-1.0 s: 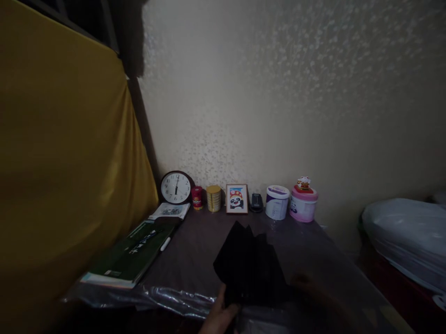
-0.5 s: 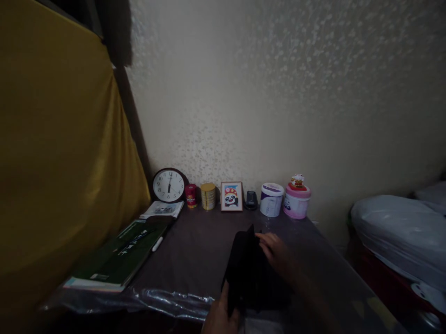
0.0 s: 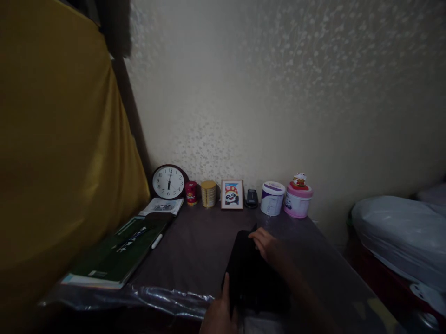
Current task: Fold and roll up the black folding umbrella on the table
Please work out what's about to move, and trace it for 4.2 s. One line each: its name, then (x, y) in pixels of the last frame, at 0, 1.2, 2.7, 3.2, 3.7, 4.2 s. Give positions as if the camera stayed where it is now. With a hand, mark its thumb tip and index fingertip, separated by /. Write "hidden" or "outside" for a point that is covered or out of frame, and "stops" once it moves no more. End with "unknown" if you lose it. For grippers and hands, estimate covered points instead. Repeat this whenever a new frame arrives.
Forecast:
left hand: (233, 312)/(225, 274) (237, 315)/(237, 279) (242, 310)/(233, 274) (243, 312)/(233, 275) (241, 316)/(235, 276) (239, 320)/(240, 278)
right hand: (256, 238)/(248, 238) (236, 260)/(231, 261) (282, 263)/(279, 261) (271, 263)/(268, 257) (236, 250)/(238, 242) (232, 253)/(233, 245)

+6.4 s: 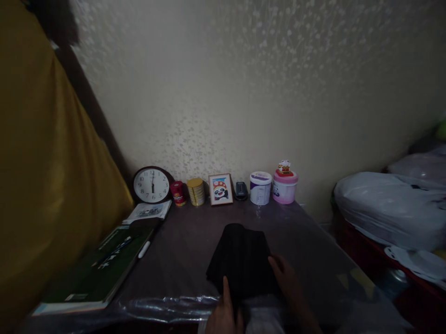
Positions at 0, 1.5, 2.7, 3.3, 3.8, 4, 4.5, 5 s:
black folding umbrella: (242, 263) (232, 261) (231, 259) (232, 259) (231, 259) stops
left hand: (235, 309)/(222, 278) (228, 309)/(218, 278) (225, 314)/(221, 273) (223, 307)/(220, 275) (226, 308)/(218, 276) stops

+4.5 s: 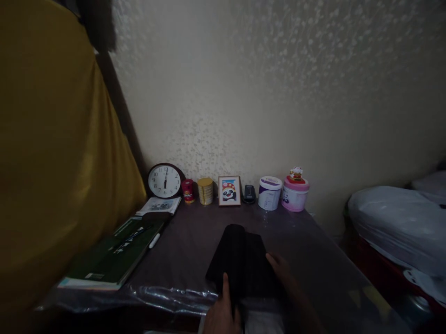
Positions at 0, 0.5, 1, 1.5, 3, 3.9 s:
left hand: (233, 309)/(223, 275) (233, 309)/(224, 274) (233, 310)/(224, 275) (234, 312)/(225, 278) (232, 307)/(222, 277) (222, 292)/(220, 270)
right hand: (267, 254)/(264, 255) (256, 241)/(252, 240) (249, 238)/(249, 242) (228, 239)/(228, 235) (224, 253)/(219, 250) (225, 282)/(217, 270)

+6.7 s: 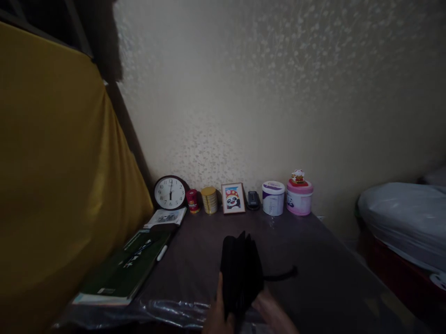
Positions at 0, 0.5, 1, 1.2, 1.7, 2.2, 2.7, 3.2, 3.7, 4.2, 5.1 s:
black folding umbrella: (240, 272) (250, 278) (249, 275) (246, 274) (246, 275) (242, 274) stops
left hand: (228, 317)/(218, 275) (232, 316)/(226, 276) (232, 316)/(221, 277) (229, 315)/(221, 276) (228, 315)/(218, 278) (226, 320)/(228, 283) (222, 318)/(229, 288) (225, 316)/(227, 288) (225, 320)/(226, 286) (230, 326)/(222, 285) (230, 331)/(222, 286)

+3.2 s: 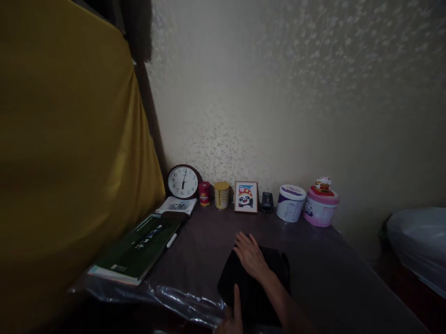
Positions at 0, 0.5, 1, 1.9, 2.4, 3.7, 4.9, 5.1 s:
left hand: (232, 319)/(234, 289) (232, 323)/(234, 288) (238, 332)/(232, 286) outside/(232, 287) outside/(231, 290) (232, 321)/(234, 287) (238, 320)/(228, 289) (238, 318)/(228, 289)
right hand: (236, 247)/(232, 242) (248, 280)/(240, 278) (280, 281)/(280, 277) (257, 250)/(254, 242) (229, 251)/(232, 242) (239, 256)/(233, 250) (266, 261)/(261, 252) (290, 269)/(285, 264)

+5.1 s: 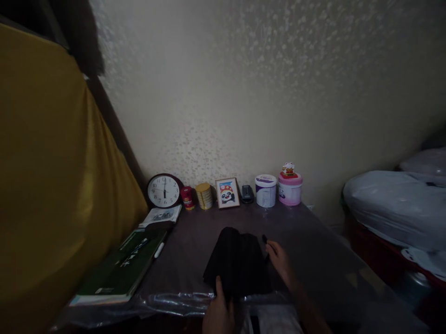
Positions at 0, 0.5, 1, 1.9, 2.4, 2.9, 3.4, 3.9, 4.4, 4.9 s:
left hand: (227, 298)/(216, 277) (227, 301)/(218, 276) (227, 303)/(219, 277) (229, 303)/(215, 283) (230, 301)/(223, 272) (230, 295)/(220, 276) (229, 300)/(217, 276) (218, 291)/(219, 278) (237, 256)/(240, 250) (221, 240)/(223, 230)
right hand: (267, 246)/(264, 242) (258, 253)/(258, 256) (241, 236)/(239, 240) (215, 248)/(216, 245) (215, 250)/(210, 251) (222, 240)/(217, 239) (215, 244)/(212, 244) (217, 282)/(211, 275) (216, 294)/(211, 299) (217, 301)/(210, 302)

